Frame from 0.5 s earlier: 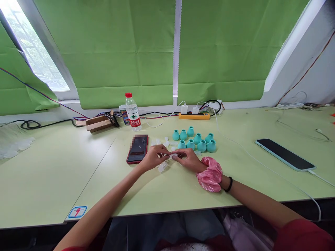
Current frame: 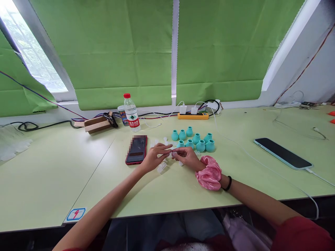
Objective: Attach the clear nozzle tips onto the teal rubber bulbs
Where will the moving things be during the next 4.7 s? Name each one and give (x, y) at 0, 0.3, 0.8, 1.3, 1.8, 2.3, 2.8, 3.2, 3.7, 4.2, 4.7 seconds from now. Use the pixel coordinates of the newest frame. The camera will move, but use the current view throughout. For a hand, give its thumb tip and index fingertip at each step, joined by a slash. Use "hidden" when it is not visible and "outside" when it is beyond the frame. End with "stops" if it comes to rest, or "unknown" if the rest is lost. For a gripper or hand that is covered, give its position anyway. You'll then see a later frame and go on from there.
teal rubber bulb: (181, 145) (181, 145) (181, 145) (181, 145) (181, 145) (181, 145) (181, 146) (185, 143) (181, 154) stops
left hand: (170, 154)/(176, 152) (169, 154)/(175, 147) (170, 159)/(178, 150) (172, 154)/(172, 149) (172, 159)/(173, 152) (172, 159)/(172, 154) (172, 157)/(168, 153) (171, 155)/(171, 153) (172, 155)/(169, 156) (172, 159)/(172, 159) (172, 160)/(172, 152)
right hand: (172, 155)/(170, 153) (172, 155)/(170, 152) (174, 152)/(170, 152) (172, 155)/(170, 150) (172, 160)/(171, 152) (172, 161)/(171, 154) (181, 144)/(185, 139) (184, 143)/(184, 139) (175, 156)/(174, 147) (173, 158)/(173, 154) (174, 157)/(174, 156)

